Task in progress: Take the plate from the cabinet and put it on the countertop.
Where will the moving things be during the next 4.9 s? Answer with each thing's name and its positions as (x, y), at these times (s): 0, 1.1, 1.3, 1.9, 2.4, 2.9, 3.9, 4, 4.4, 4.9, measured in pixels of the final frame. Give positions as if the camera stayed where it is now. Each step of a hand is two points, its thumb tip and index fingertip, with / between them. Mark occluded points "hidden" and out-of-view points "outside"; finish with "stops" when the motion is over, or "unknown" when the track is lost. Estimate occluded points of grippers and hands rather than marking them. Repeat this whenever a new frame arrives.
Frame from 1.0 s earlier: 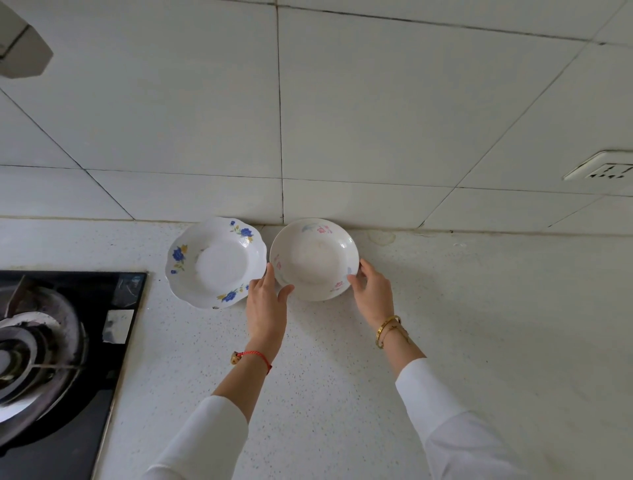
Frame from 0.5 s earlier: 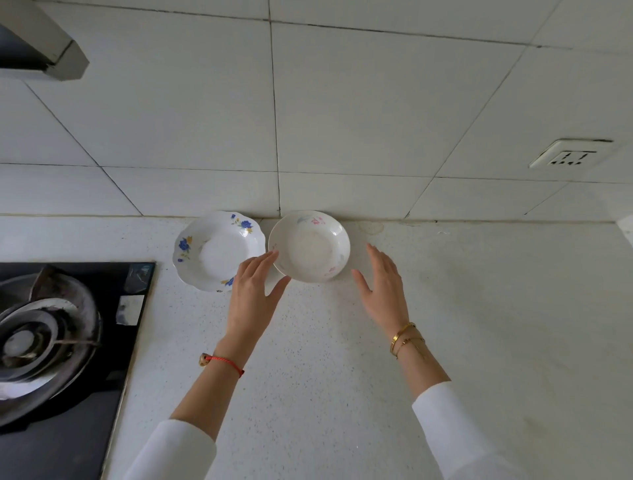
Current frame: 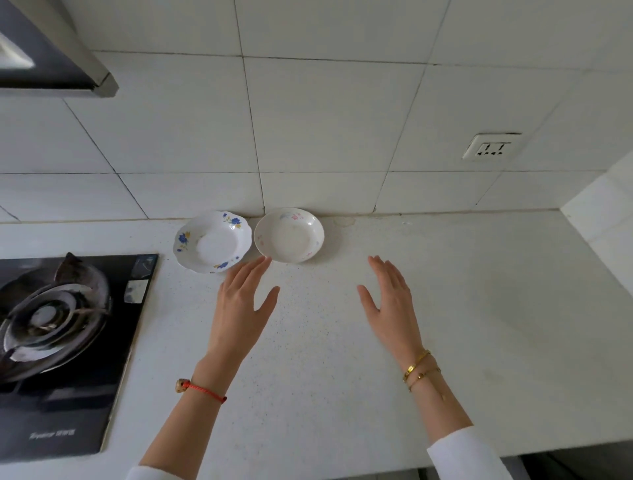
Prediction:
white scalloped plate with red and orange pattern: hidden hidden hidden (365, 373) (365, 373) (365, 373) (361, 403) (360, 409) (352, 432) (342, 443)
left hand: (277, 291)/(266, 261) outside outside (336, 478)/(336, 460) (333, 421)/(332, 406) (344, 379)/(336, 368) (336, 410)/(333, 394) (334, 417)/(331, 400) (326, 443)/(321, 425) (317, 457)/(309, 440)
right hand: (361, 286)/(372, 258) outside/(511, 460) outside (400, 469)/(400, 450) (391, 415)/(394, 401) (391, 382)/(393, 377) (388, 416)/(384, 403) (388, 422)/(384, 408) (382, 440)/(380, 427) (373, 448)/(373, 434)

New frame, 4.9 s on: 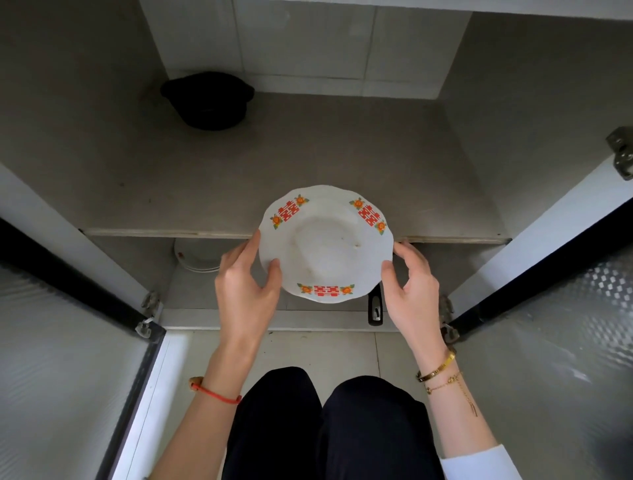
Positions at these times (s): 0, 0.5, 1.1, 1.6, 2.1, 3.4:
white scalloped plate with red and orange pattern: (325, 243) (320, 243) hidden hidden hidden outside
left hand: (273, 262)/(259, 228) (233, 289)/(200, 233) unknown
right hand: (386, 262)/(387, 242) (423, 277)/(420, 242) unknown

